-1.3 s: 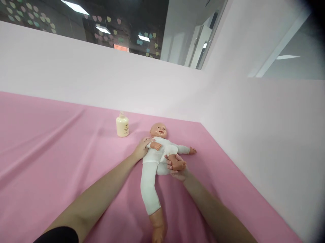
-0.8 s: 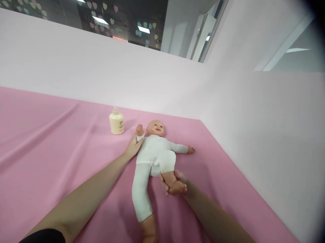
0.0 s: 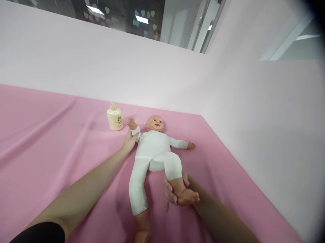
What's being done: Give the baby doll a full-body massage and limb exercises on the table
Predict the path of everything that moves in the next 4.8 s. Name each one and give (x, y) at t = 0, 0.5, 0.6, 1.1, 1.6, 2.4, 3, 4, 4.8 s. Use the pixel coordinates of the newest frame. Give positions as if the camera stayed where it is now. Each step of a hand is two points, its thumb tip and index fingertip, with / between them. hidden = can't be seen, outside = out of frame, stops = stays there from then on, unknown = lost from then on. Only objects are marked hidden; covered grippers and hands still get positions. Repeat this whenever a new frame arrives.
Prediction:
left hand: (139, 133)/(138, 129) (145, 141)/(151, 137) (145, 140)/(149, 134) (134, 129)/(132, 129) (145, 140)/(148, 135) (140, 133)/(137, 129) (137, 133)/(137, 130) (142, 137)/(143, 132) (141, 134)/(140, 129)
right hand: (187, 184)/(170, 189) (172, 150)/(165, 158) (172, 154)/(164, 162) (188, 198)/(169, 197) (180, 157)/(170, 166) (178, 176)/(163, 181) (181, 176)/(167, 175) (171, 162)/(159, 168) (186, 176)/(172, 187)

